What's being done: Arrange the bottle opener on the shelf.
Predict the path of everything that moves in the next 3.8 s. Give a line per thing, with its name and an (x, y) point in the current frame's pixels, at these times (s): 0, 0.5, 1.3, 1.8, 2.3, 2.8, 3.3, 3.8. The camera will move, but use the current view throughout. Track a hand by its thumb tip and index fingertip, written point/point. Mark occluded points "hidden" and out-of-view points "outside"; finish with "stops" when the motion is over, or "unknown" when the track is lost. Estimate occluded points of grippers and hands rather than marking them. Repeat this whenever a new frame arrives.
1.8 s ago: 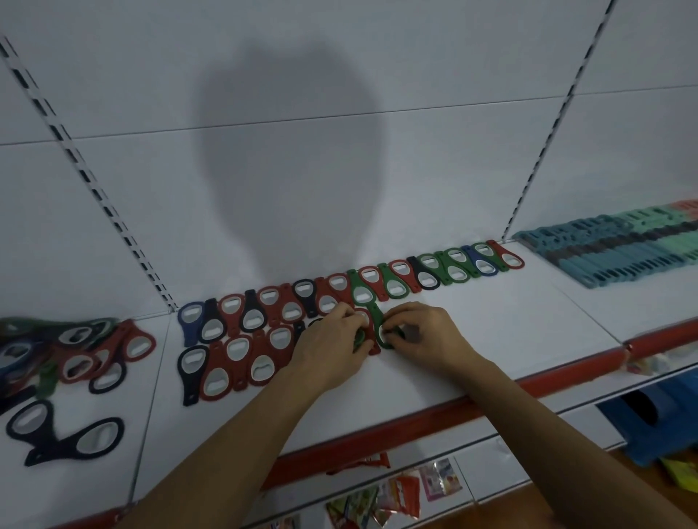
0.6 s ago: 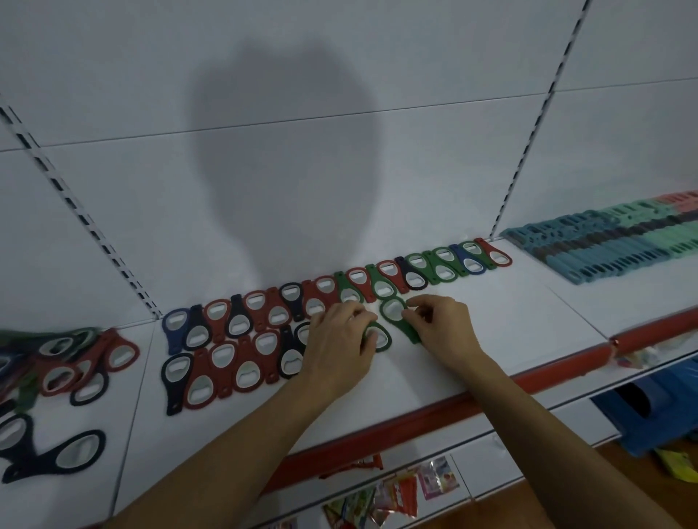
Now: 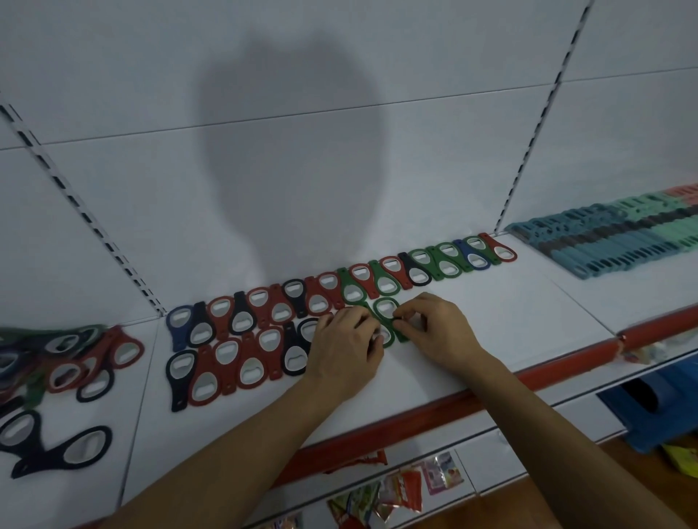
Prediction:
green bottle opener: (389, 315) (384, 314) (367, 322) hidden hidden hidden hidden hidden
green bottle opener: (383, 333) (382, 333) (357, 334) hidden hidden hidden hidden hidden
black bottle opener: (22, 436) (22, 436) outside outside outside outside outside outside
black bottle opener: (71, 452) (71, 452) (71, 452) (70, 366) outside outside outside outside
left hand: (377, 334)/(374, 330) (375, 336)/(371, 334) (10, 456)/(65, 413) (9, 431)/(12, 424) outside outside outside outside
right hand: (395, 322)/(395, 315) (395, 326)/(391, 315) (111, 412)/(114, 385) (98, 361)/(99, 360) outside outside outside outside

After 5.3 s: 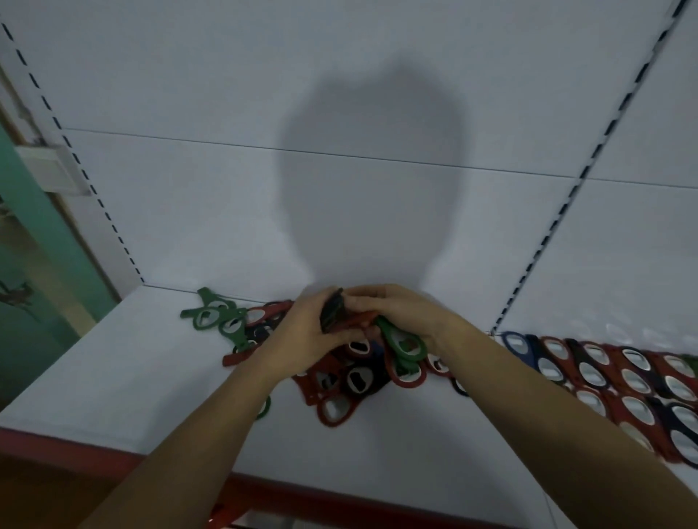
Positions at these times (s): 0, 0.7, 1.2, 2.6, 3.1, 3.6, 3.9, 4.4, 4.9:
bunch of bottle openers: (347, 316) (340, 356) (320, 362) (297, 347) (326, 346) (396, 349) (455, 359) (695, 421) outside
black bottle opener: hidden hidden hidden hidden (406, 273) (470, 279) (547, 281) outside outside
red bottle opener: hidden hidden hidden hidden (388, 288) (442, 276) (514, 284) outside outside
black bottle opener: hidden hidden hidden (367, 336) (389, 318) (429, 309) (491, 309) outside outside
blue bottle opener: (385, 334) (385, 334) (385, 334) hidden (411, 326) (448, 325) (508, 334) outside outside
left hand: (366, 333)/(361, 307) (360, 330)/(372, 336) (342, 350)/(352, 342) (308, 303)/(304, 297) (335, 315)/(340, 311) (406, 312)/(426, 323) (467, 312)/(490, 330) outside outside
right hand: (343, 302)/(335, 304) (353, 274)/(340, 281) (371, 279)/(364, 278) (383, 332)/(369, 322) (381, 294)/(380, 305) (435, 282)/(436, 285) (507, 283)/(499, 291) outside outside

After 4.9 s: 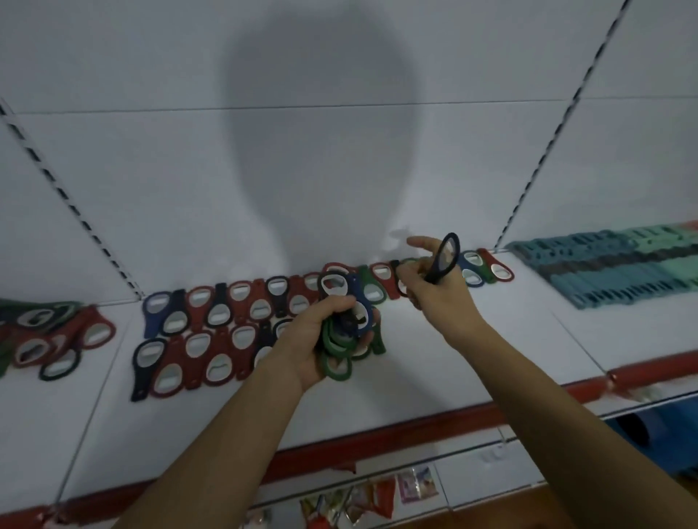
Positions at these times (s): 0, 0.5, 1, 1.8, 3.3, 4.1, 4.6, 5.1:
bunch of bottle openers: (340, 333) (343, 328) (339, 328) (350, 329) (375, 325) (366, 314) (378, 320) (380, 312)
black bottle opener: (445, 257) (440, 302) (425, 306) (414, 338) (407, 333) stops
red bottle opener: (338, 273) (345, 271) (360, 269) (381, 270) (441, 281) (421, 320) (429, 325) (429, 325)
black bottle opener: (337, 290) (338, 287) (339, 289) (352, 288) (380, 288) (369, 269) (385, 282) (461, 283)
blue bottle opener: (359, 311) (353, 320) (344, 329) (356, 331) (387, 324) (370, 310) (382, 316) (389, 301)
left hand: (359, 302)/(368, 307) (357, 295)/(364, 298) (362, 304)/(364, 306) (370, 301)/(375, 305) (401, 299)/(403, 302) (379, 278)/(393, 280) (395, 290)/(402, 296) (398, 278)/(403, 286)
right hand: (400, 270)/(406, 246) (410, 309)/(417, 311) (425, 314)/(425, 324) (407, 337)/(402, 323) (450, 270)/(442, 264) (423, 324)/(415, 314) (422, 308)/(414, 295) (460, 288)/(459, 282)

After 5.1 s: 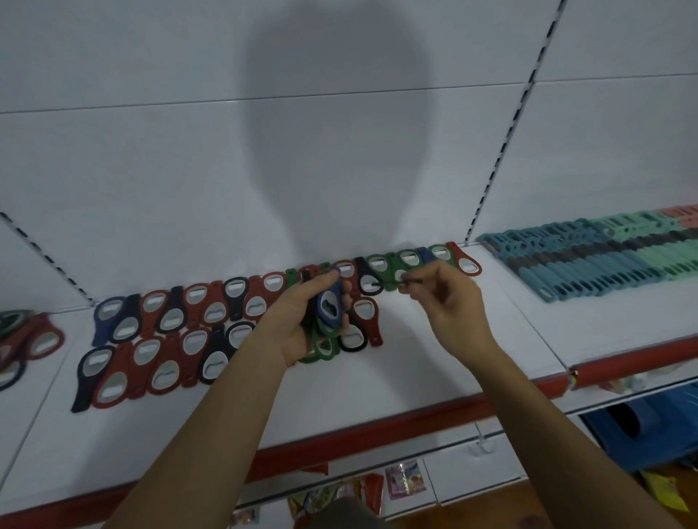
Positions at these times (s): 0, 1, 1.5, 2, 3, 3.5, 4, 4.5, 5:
bunch of bottle openers: (326, 313) (345, 323) (361, 319) (369, 313) (348, 306) (374, 300) (380, 301) (391, 297) (391, 295)
black bottle opener: (412, 280) (389, 319) (394, 326) stops
blue bottle opener: (332, 302) (350, 304) (371, 304) (402, 289) (404, 309) (414, 314) stops
green bottle opener: hidden hidden hidden (373, 304) (349, 291) (395, 285) (437, 313) (432, 314) (447, 312)
green bottle opener: hidden hidden hidden hidden hidden hidden (388, 294) (401, 286) (410, 281)
green bottle opener: hidden hidden hidden hidden hidden hidden (396, 326) (407, 319) (416, 313)
left hand: (343, 277)/(351, 285) (349, 300)/(359, 288) (370, 301)/(379, 297) (382, 288)/(395, 283) (348, 277)/(362, 270) (391, 277)/(394, 270) (379, 277)/(393, 264) (385, 272)/(388, 258) (390, 268)/(392, 259)
right hand: (413, 286)/(410, 280) (402, 336)/(391, 328) (402, 287)/(398, 276) (405, 285)/(402, 269) (415, 320)/(408, 310) (400, 271)/(395, 268) (437, 301)/(437, 296) (437, 315)/(430, 305) (437, 290)/(431, 284)

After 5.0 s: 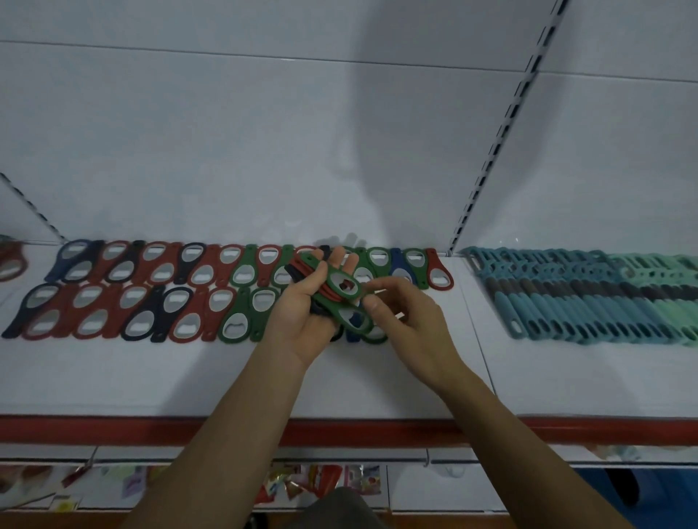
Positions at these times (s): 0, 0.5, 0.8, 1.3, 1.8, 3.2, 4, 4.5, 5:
bunch of bottle openers: (329, 292) (315, 298) (330, 295) (361, 312) (370, 328) (389, 300) (389, 320) (396, 319) (410, 327)
green bottle opener: (339, 281) (418, 310) (412, 322) (415, 330) (411, 317) stops
green bottle opener: (351, 317) hidden hidden hidden hidden (459, 343) (436, 325) (451, 341) (451, 341)
red bottle opener: hidden hidden hidden hidden hidden hidden hidden (419, 311) (448, 302)
left hand: (329, 264)/(343, 255) (309, 261)/(323, 272) (349, 297)/(349, 250) (369, 323)/(369, 306) (364, 336)/(369, 314) (399, 307)/(389, 309) (395, 323)/(391, 310) (413, 327)/(419, 314) (403, 336)/(410, 315)
right hand: (369, 298)/(368, 289) (426, 303)/(416, 297) (417, 310)/(410, 299) (426, 322)/(412, 320) (412, 324)/(402, 308) (440, 302)/(444, 291) (412, 325)/(408, 310) (417, 312)/(413, 301) (457, 312)/(471, 308)

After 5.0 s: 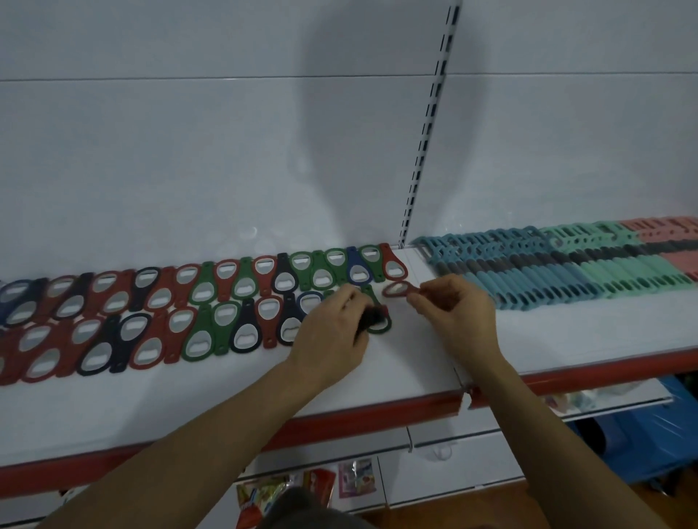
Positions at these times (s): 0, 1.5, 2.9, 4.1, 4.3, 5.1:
bunch of bottle openers: (371, 317) (373, 319) (396, 341) (370, 321) (369, 320) (385, 342)
red bottle opener: (401, 289) (387, 294) stops
red bottle opener: hidden (385, 313) (409, 308) (400, 303) (401, 302) (412, 307)
left hand: (365, 327)/(369, 306) (375, 326)/(373, 303) (388, 347)/(390, 330) (366, 326)/(358, 317) (363, 326)/(357, 318) (380, 342)/(389, 318)
right hand: (410, 296)/(421, 291) (386, 320)/(382, 305) (415, 308)/(412, 301) (385, 331)/(374, 318) (386, 329)/(376, 317) (423, 303)/(417, 300)

